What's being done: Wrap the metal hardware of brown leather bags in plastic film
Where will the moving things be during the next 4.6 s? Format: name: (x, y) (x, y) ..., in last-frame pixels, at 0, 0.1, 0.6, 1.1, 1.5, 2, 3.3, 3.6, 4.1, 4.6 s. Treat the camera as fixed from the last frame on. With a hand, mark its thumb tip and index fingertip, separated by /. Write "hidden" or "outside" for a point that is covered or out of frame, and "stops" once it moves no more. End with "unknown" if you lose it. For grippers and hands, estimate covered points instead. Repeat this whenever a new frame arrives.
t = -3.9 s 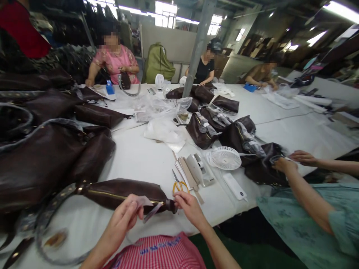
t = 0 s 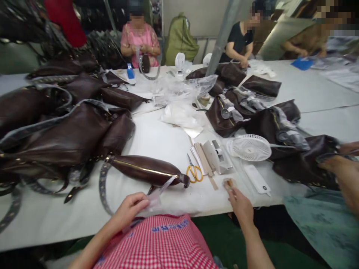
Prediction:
brown leather bag with gold zipper and buckle: (147, 170) (147, 170) (147, 170) (147, 170) (143, 170) (137, 174) (130, 171) (137, 175) (131, 180) (132, 176)
small piece of clear plastic film: (153, 201) (159, 200) (166, 207) (171, 202) (155, 200) (162, 187) (144, 201) (136, 211) (132, 215) (148, 187)
left hand: (149, 201)/(145, 209) (155, 199)/(151, 206) (164, 205)/(158, 210) (169, 202)/(165, 207) (159, 198)/(155, 203) (165, 185)/(161, 189) (162, 175)/(161, 170) (152, 184)/(147, 181) (141, 180)/(144, 178) (148, 184)/(149, 190)

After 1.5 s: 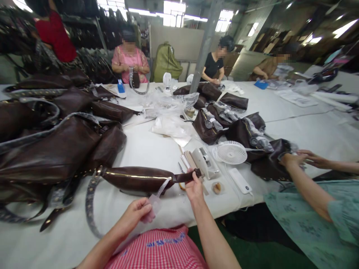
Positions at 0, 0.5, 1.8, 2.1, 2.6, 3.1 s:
small piece of clear plastic film: (150, 209) (158, 193) (141, 209) (133, 221) (129, 224) (144, 195)
left hand: (154, 205)/(150, 213) (161, 190)/(157, 195) (158, 182)/(156, 178) (148, 192)/(142, 190) (138, 188)/(140, 187) (144, 192)/(144, 198)
right hand: (194, 171)/(191, 169) (186, 168)/(189, 159) (162, 183)/(157, 165) (162, 199)/(154, 186) (152, 191)/(154, 195) (158, 181)/(157, 184)

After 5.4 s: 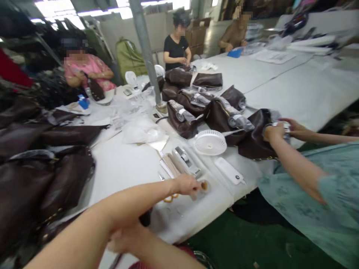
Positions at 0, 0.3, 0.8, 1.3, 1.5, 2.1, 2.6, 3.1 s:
brown leather bag with gold zipper and buckle: (137, 218) (82, 241) (59, 258) (56, 258) (61, 254) (61, 250) (64, 245) (65, 244)
small piece of clear plastic film: hidden (100, 253) outside outside outside outside outside outside
left hand: (194, 196)/(195, 193) (118, 176)/(110, 193) (88, 265)/(101, 232) (89, 257)/(95, 255) (82, 265)/(84, 265) outside (79, 266)/(87, 262) (86, 260)/(94, 254)
right hand: (161, 171)/(165, 171) (103, 244)/(108, 228) (97, 256)/(105, 235) (91, 261)/(103, 239) (94, 245)/(98, 236) (95, 249)/(94, 240) (97, 252)/(93, 255) (96, 258)/(89, 262)

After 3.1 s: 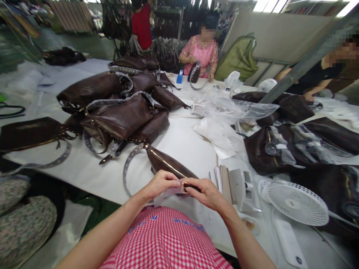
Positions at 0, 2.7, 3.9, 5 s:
brown leather bag with gold zipper and buckle: (170, 165) (186, 164) (174, 166) (176, 165)
small piece of clear plastic film: (170, 194) (190, 180) (175, 196) (185, 189)
left hand: (181, 186)/(181, 186) (197, 190)/(190, 186) (188, 190)/(183, 191) (188, 192)/(179, 192)
right hand: (187, 190)/(179, 188) (198, 188)/(191, 182) (193, 194)/(187, 189) (195, 192)/(191, 188)

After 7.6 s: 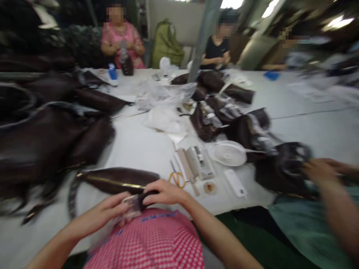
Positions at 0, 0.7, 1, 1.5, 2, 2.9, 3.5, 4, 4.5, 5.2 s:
brown leather bag with gold zipper and buckle: (119, 181) (115, 187) (115, 186) (117, 186) (113, 185) (109, 190) (112, 192) (116, 192) (116, 190) (117, 188)
small piece of clear plastic film: (130, 207) (126, 214) (124, 217) (128, 214) (129, 210) (123, 192) (128, 207) (122, 225) (122, 225) (126, 215)
left hand: (135, 208)/(134, 211) (132, 207)/(132, 210) (130, 205)/(132, 209) (132, 203)/(136, 204) (134, 196)/(128, 191) (133, 198)/(132, 199) (128, 215)/(128, 209) (126, 214)/(128, 225) (124, 214)/(130, 227) (129, 204)/(129, 206)
right hand: (139, 210)/(142, 207) (139, 207)/(144, 207) (140, 208)/(141, 209) (140, 208)/(142, 209) (139, 203)/(136, 204) (137, 194)/(138, 191) (139, 207)/(138, 205) (138, 211)/(142, 214) (140, 211)/(140, 213) (140, 206)/(141, 209)

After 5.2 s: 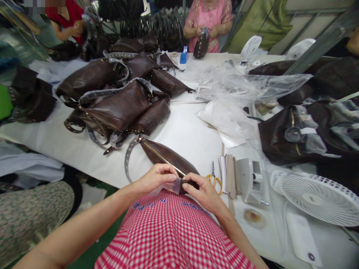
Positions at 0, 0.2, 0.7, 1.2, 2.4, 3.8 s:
small piece of clear plastic film: (173, 185) (173, 186) (172, 188) (173, 190) (183, 172) (175, 188)
left hand: (178, 179)/(176, 180) (179, 180)/(177, 181) (173, 188)/(176, 186) (177, 190)/(176, 188) (179, 183)/(189, 173) (182, 188)/(175, 188)
right hand: (184, 186)/(183, 188) (183, 186)/(182, 188) (181, 189)/(182, 191) (181, 191)/(181, 191) (189, 176)/(188, 174) (183, 193)/(184, 183)

